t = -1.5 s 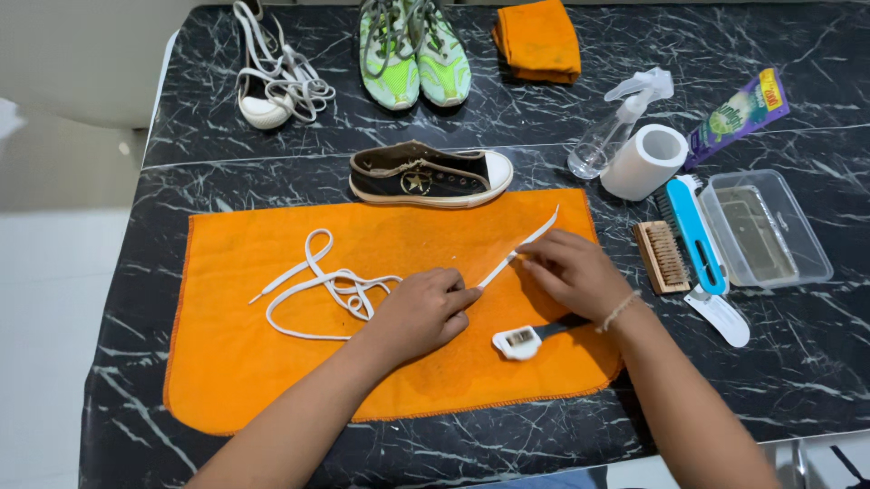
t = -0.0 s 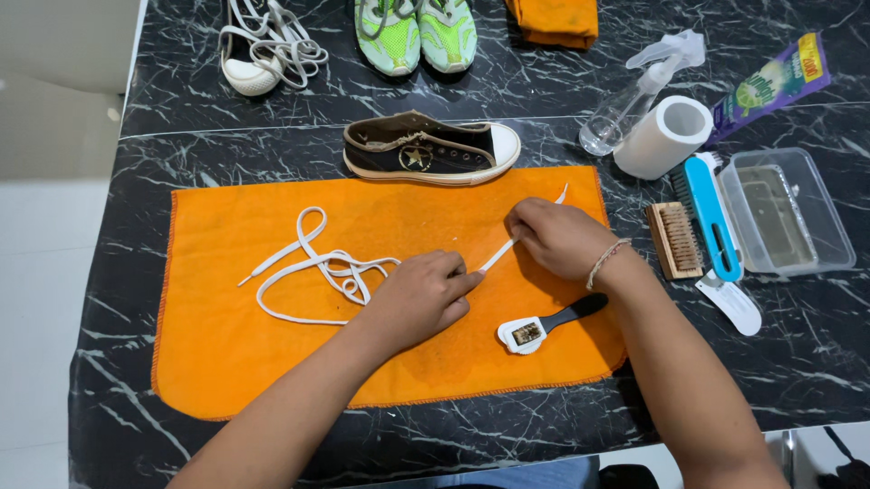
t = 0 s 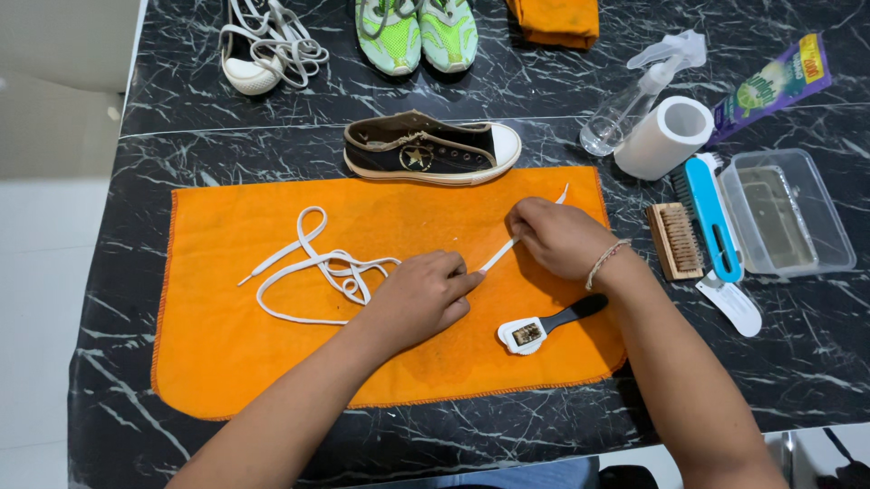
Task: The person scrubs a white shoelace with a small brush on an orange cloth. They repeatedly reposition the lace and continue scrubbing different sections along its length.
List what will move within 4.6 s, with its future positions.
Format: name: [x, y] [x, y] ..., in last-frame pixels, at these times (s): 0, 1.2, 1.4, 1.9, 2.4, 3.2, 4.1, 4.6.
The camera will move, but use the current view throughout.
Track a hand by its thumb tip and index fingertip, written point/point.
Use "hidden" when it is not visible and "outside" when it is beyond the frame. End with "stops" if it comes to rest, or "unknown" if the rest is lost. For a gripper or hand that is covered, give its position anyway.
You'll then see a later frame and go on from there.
right hand: [519, 235]/[518, 234] [520, 237]/[523, 233] [521, 234]/[523, 232] [516, 240]/[518, 237] [520, 233]/[519, 235] [521, 233]/[522, 234] [526, 225]/[529, 228] [540, 209]/[524, 216]

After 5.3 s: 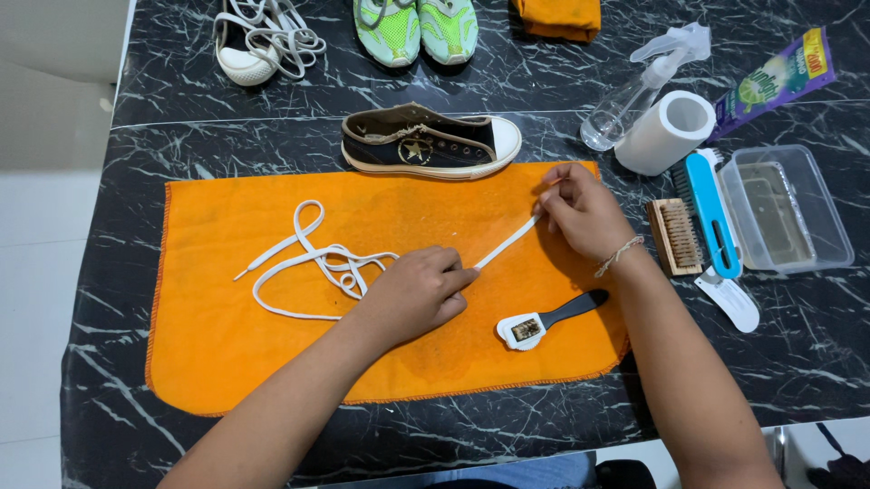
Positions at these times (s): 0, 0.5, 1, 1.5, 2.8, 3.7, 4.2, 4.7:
small white brush with black handle: [541, 322] [541, 322] [539, 325] [532, 253] [513, 248] [527, 232] [528, 227] [551, 209]
left hand: [454, 287]/[475, 275] [455, 290]/[474, 276] [455, 290]/[474, 275] [455, 289]/[473, 275] [454, 289]/[472, 277] [448, 278]/[466, 259] [444, 263]/[453, 262] [445, 256]/[452, 253]
right hand: [543, 196]/[541, 186] [562, 183]/[551, 173] [547, 329]/[546, 294] [540, 272]/[544, 273] [512, 263]/[498, 235] [524, 253]/[514, 225] [522, 249]/[516, 218] [543, 230]/[538, 201]

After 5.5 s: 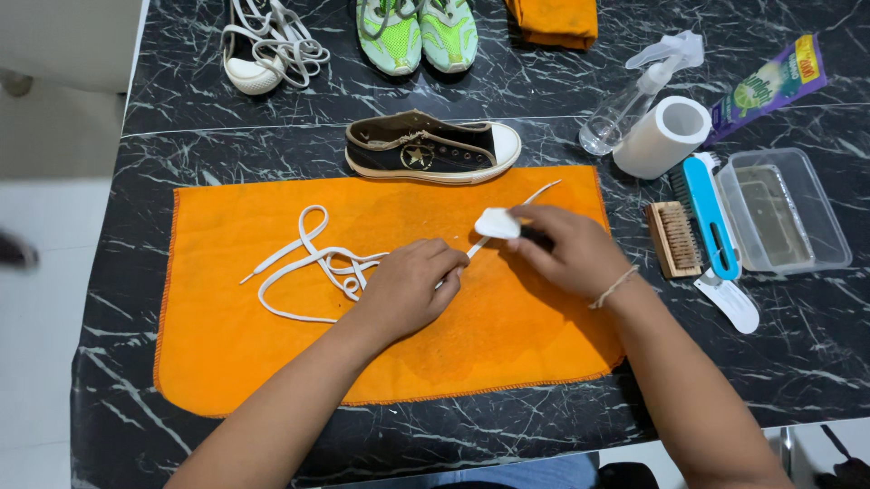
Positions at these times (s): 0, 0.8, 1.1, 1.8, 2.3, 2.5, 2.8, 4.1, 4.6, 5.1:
small white brush with black handle: [515, 228] [565, 190] [505, 243] [568, 188] [523, 218] [556, 198] [519, 226] stops
right hand: [518, 239]/[517, 204] [553, 208]/[561, 179] [503, 254]/[498, 223] [556, 207]/[564, 182] [518, 239]/[517, 210] [549, 209]/[558, 179] [510, 246]/[509, 219] [524, 230]/[529, 198] [516, 236]/[523, 204] [516, 234]/[524, 207]

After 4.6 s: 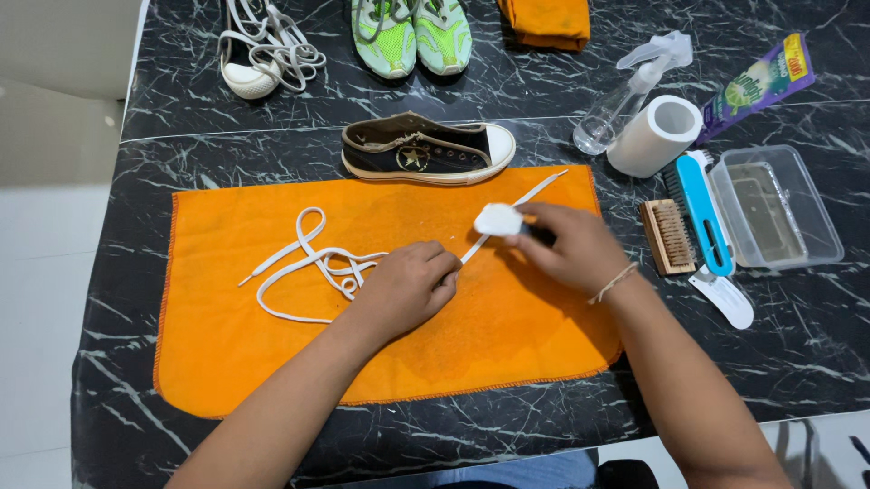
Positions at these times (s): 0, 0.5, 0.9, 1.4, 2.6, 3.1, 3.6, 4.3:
small white brush with black handle: [517, 225] [519, 222] [534, 207] [531, 212] [520, 228] [491, 246] [556, 218] [532, 201]
right hand: [512, 237]/[519, 205] [512, 234]/[520, 207] [526, 219]/[534, 194] [525, 222]/[534, 194] [517, 246]/[518, 219] [500, 256]/[484, 224] [556, 242]/[556, 236] [533, 218]/[536, 196]

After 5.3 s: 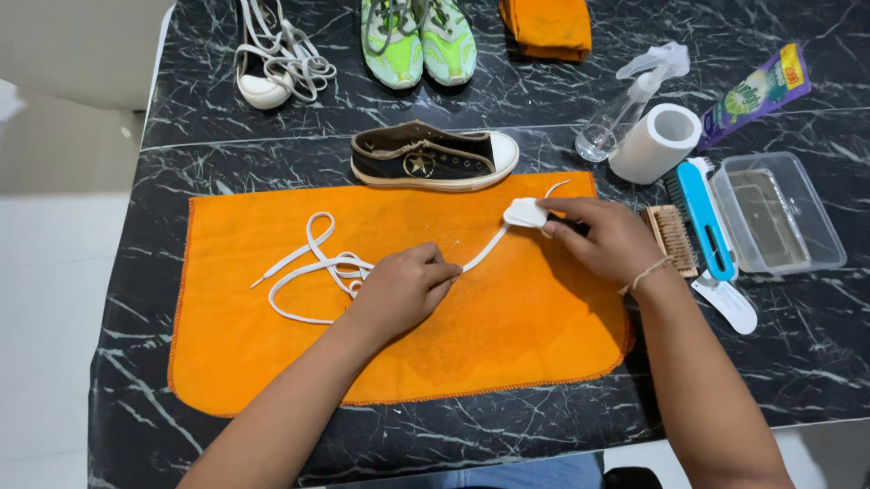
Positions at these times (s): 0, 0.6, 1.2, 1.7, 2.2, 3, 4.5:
small white brush with black handle: [542, 217] [495, 258] [525, 220] [551, 204] [550, 201] [595, 167] [516, 234]
right hand: [544, 229]/[533, 206] [506, 262]/[496, 237] [527, 239]/[521, 221] [553, 223]/[547, 199] [546, 224]/[547, 210] [584, 191]/[583, 195] [523, 258]/[512, 225]

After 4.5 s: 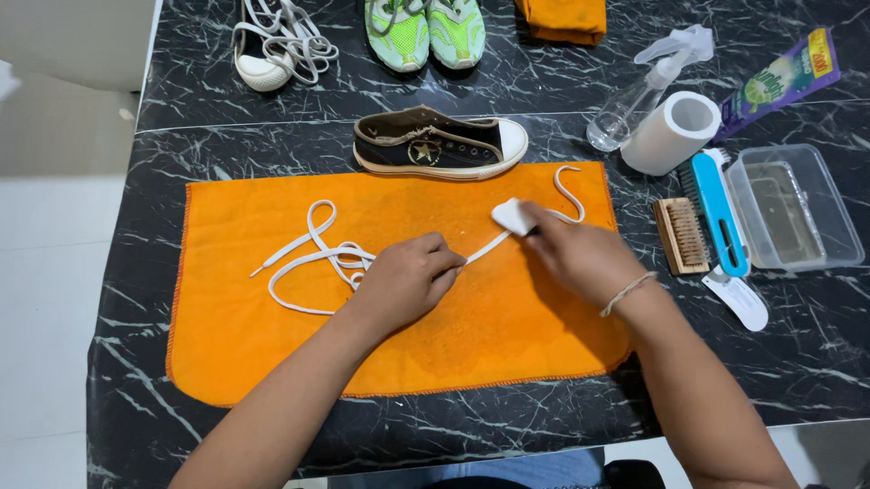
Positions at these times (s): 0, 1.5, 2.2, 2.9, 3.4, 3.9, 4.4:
small white brush with black handle: [525, 225] [541, 211] [490, 253] [551, 206] [581, 185] [542, 204] [534, 215]
right hand: [531, 250]/[520, 216] [545, 229]/[530, 193] [506, 267]/[480, 233] [554, 225]/[537, 194] [583, 209]/[571, 174] [552, 218]/[537, 180] [548, 228]/[532, 198]

